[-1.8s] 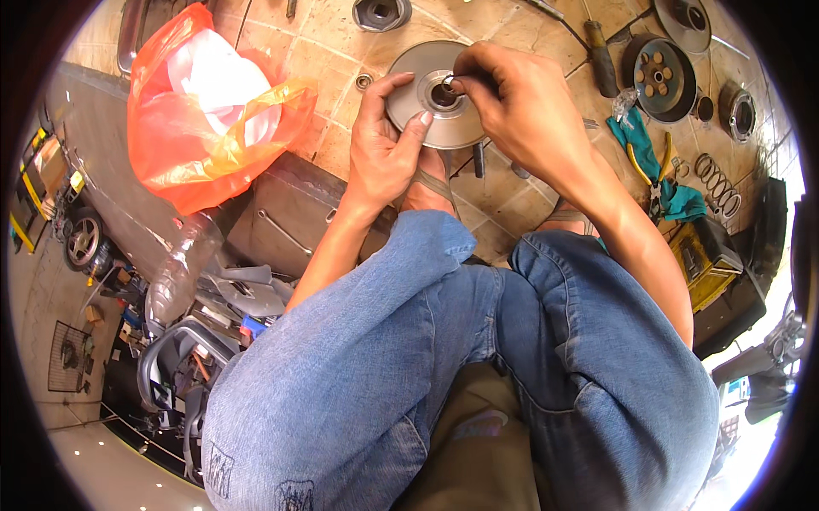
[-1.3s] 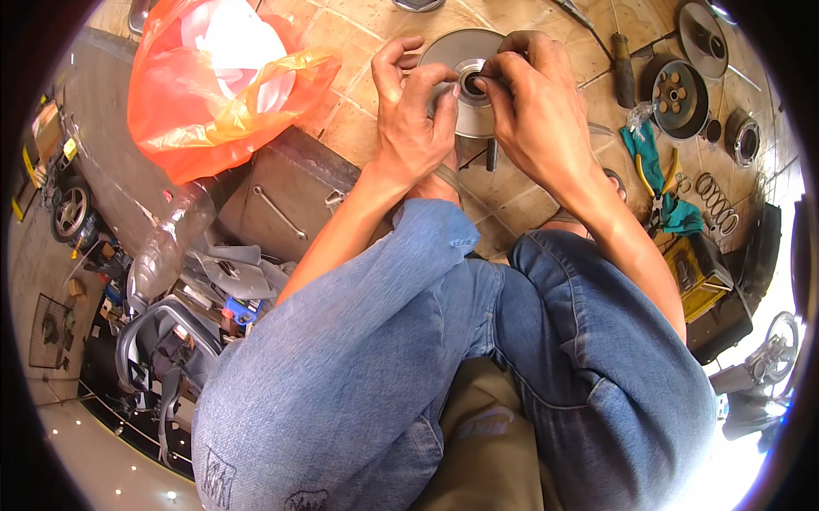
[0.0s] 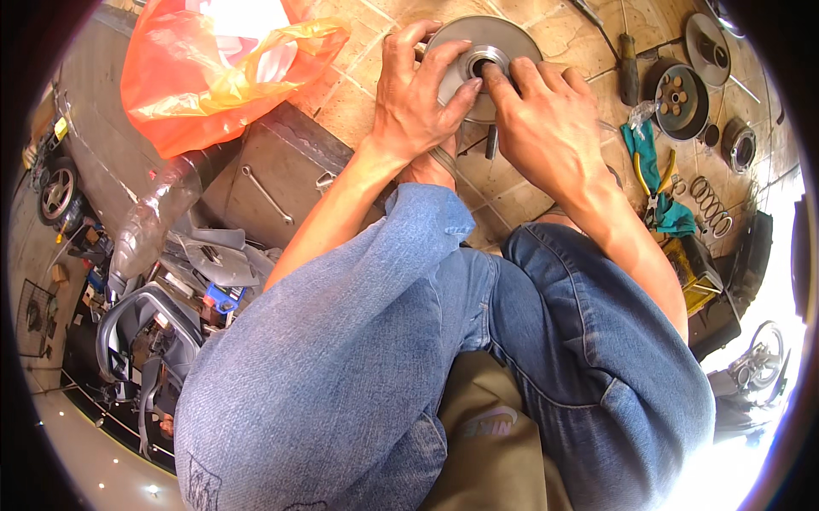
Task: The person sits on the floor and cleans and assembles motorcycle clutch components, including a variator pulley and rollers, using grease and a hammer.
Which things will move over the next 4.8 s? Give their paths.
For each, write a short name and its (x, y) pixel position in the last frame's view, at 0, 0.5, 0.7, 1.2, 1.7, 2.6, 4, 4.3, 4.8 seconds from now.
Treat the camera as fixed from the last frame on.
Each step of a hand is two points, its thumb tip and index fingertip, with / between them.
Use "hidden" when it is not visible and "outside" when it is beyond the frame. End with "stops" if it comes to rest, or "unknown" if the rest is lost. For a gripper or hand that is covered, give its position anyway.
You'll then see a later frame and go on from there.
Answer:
silver pulley half with shaft: (484, 69) (478, 70) (484, 70) (475, 53) (484, 44) (511, 54) (531, 46) (538, 42) (499, 52)
long dark metal socket: (491, 141) (491, 141) (491, 141) (491, 141) (503, 113) (515, 86) hidden hidden (501, 61)
left hand: (470, 83)/(465, 43) (479, 98)/(461, 39) (500, 120)/(489, 17) (515, 99)/(470, 14) (486, 74)/outside (490, 81)/(476, 12) (508, 88)/(508, 30) (501, 84)/(495, 23) (499, 85)/(484, 15)
right hand: (508, 106)/(500, 75) (537, 112)/(525, 81) (673, 154)/(679, 121) (656, 223)/(661, 204) (492, 168)/(484, 152) (514, 103)/(511, 73) (371, 52)/outside (310, 97)/outside (370, 181)/(346, 142)

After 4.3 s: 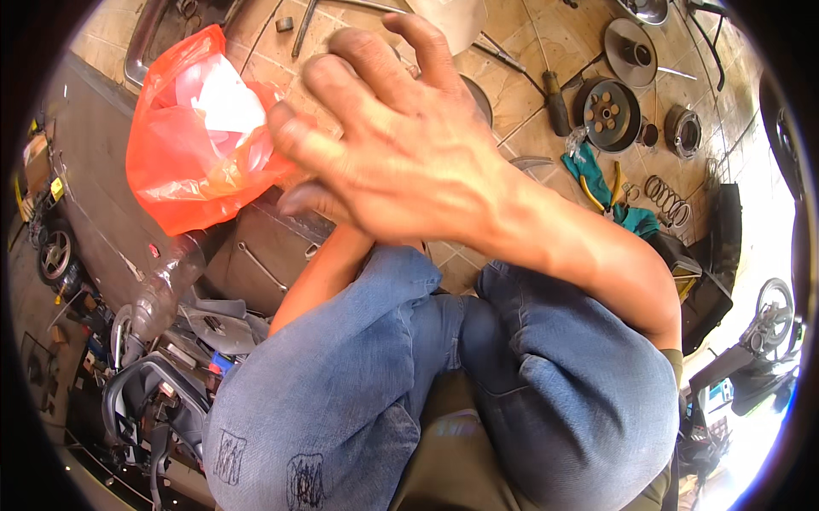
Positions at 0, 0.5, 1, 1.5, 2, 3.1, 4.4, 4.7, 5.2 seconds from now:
silver pulley half with shaft: (477, 102) (440, 118) (441, 123) (455, 119) (463, 122) (485, 169) (475, 113) stops
long dark metal socket: hidden (443, 132) (510, 116) (554, 145) (662, 251) hidden hidden hidden hidden
teal rag: (601, 192) (601, 192) (601, 192) (601, 192) (601, 192) (599, 196) (605, 200) (670, 256) (596, 194)
left hand: (447, 151)/(432, 101) (446, 152)/(422, 96) (467, 162)/(407, 71) (473, 158)/(414, 50) (466, 166)/(424, 65) (485, 203)/(500, 118) (387, 137)/(373, 123) (404, 132)/(418, 106) (576, 190)/(592, 173)
right hand: (296, 195)/(287, 121) (346, 253)/(325, 226) (693, 124)/(571, 48) (678, 114)/(623, 84) (684, 246)/(684, 237) (629, 230)/(635, 225) (630, 236)/(633, 229) (689, 291)/(691, 295) (576, 204)/(569, 167)

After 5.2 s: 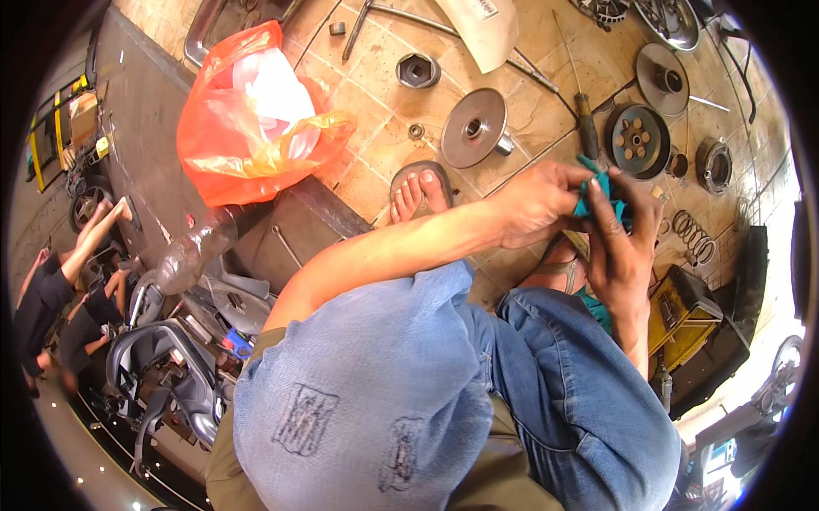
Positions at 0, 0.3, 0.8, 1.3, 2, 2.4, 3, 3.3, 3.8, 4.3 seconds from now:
silver pulley half with shaft: (475, 129) (475, 129) (499, 111) (511, 148) (538, 145) (535, 175) (509, 139) (512, 122) (511, 136) (511, 136)
teal rag: (596, 194) (591, 206) (646, 243) (633, 222) (639, 254) stops
claw hammer with yellow handle: (573, 236) (573, 236) (573, 236) (573, 236) (578, 238) (552, 196) stops
left hand: (595, 206)/(614, 192) (578, 218)/(579, 208) (456, 119)/(462, 137) (472, 153)/(482, 150) (520, 183)/(552, 107) (521, 184)/(527, 103) (464, 137)/(457, 107) (465, 148)/(466, 119) (476, 145)/(475, 120) (463, 143)/(476, 116)
right hand: (596, 222)/(588, 182) (592, 239)/(589, 213) (654, 292)/(666, 264) (633, 256)/(643, 234) (635, 295)/(640, 282) (605, 249)/(626, 198) (495, 148)/(499, 104) (493, 141)/(504, 99) (651, 80)/(680, 61) (660, 72)/(688, 55)

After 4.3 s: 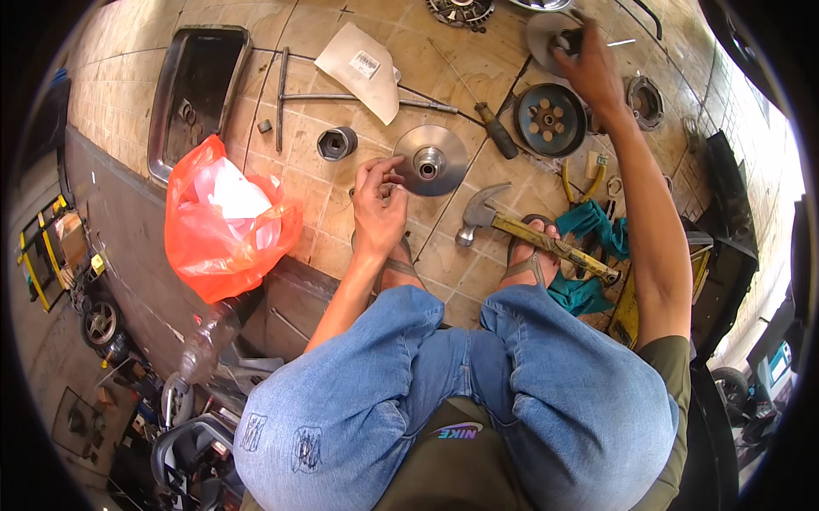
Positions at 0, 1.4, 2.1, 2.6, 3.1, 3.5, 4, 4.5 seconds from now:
gray pulley half with collar: (557, 42) (436, 164) stops
left hand: (399, 188)/(401, 161) (413, 134)/(413, 144) (413, 138)/(411, 147) (411, 140)/(410, 147) (407, 141)/(409, 146) (411, 139)/(409, 148) (416, 144)/(413, 149) (412, 152)/(404, 163)
right hand: (554, 44)/(574, 12) (455, 167)/(475, 123) (454, 165)/(463, 124) (457, 164)/(462, 123) (450, 156)/(454, 119) (453, 160)/(458, 128) (453, 160)/(458, 136) (450, 159)/(462, 146)

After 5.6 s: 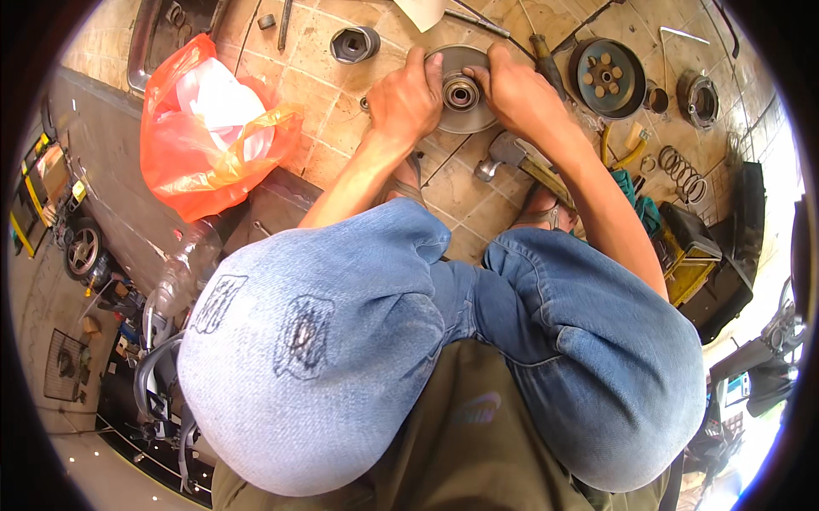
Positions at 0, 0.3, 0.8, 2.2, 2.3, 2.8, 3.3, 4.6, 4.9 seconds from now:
silver pulley half with shaft: (461, 95) (461, 95) (461, 95) (509, 114) (519, 113) (484, 130) (447, 106) (490, 158) (511, 176)
gray pulley half with collar: (462, 86) (464, 83) (461, 83) (502, 107) (506, 107) (455, 125) (478, 113) (520, 151) (538, 170)
teal rag: (637, 202) (637, 202) (637, 202) (637, 202) (637, 202) (637, 202) (623, 186) (571, 182) (579, 218)
left hand: (438, 57)/(424, 59) (453, 51)/(433, 50) (459, 48)/(435, 49) (470, 73)/(468, 64) (467, 68)/(472, 62) (388, 70)/(486, 73) (443, 99)/(463, 45) (524, 170)/(488, 55) (513, 227)/(547, 127)
right hand: (470, 69)/(498, 65) (477, 76)/(508, 75) (483, 81)/(509, 78) (486, 54)/(532, 51) (490, 52)/(528, 49) (569, 108)/(583, 98) (634, 211)/(646, 203) (567, 144)/(572, 129) (559, 124)/(551, 138)

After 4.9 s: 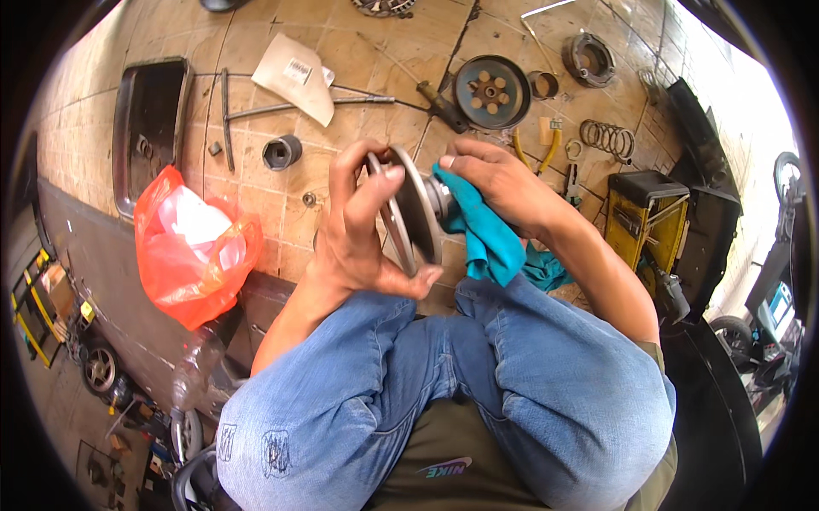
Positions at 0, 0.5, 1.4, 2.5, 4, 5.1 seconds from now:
silver pulley half with shaft: (389, 217) (341, 200) (406, 210) (413, 210) (382, 201) (360, 205)
gray pulley half with collar: (421, 203) (387, 191) (438, 210) (445, 215) (406, 190) (389, 198)
teal rag: (484, 227) (440, 140) (566, 198) stops
left hand: (435, 261)/(393, 167) (361, 221)/(340, 127) (444, 260)/(402, 139) (435, 256)/(405, 144) (423, 241)/(369, 143) (391, 243)/(353, 159)
right hand: (443, 158)/(448, 173) (444, 187)/(440, 157) (442, 270)/(411, 132) (449, 269)/(420, 151) (452, 184)/(449, 168) (410, 196)/(418, 178)

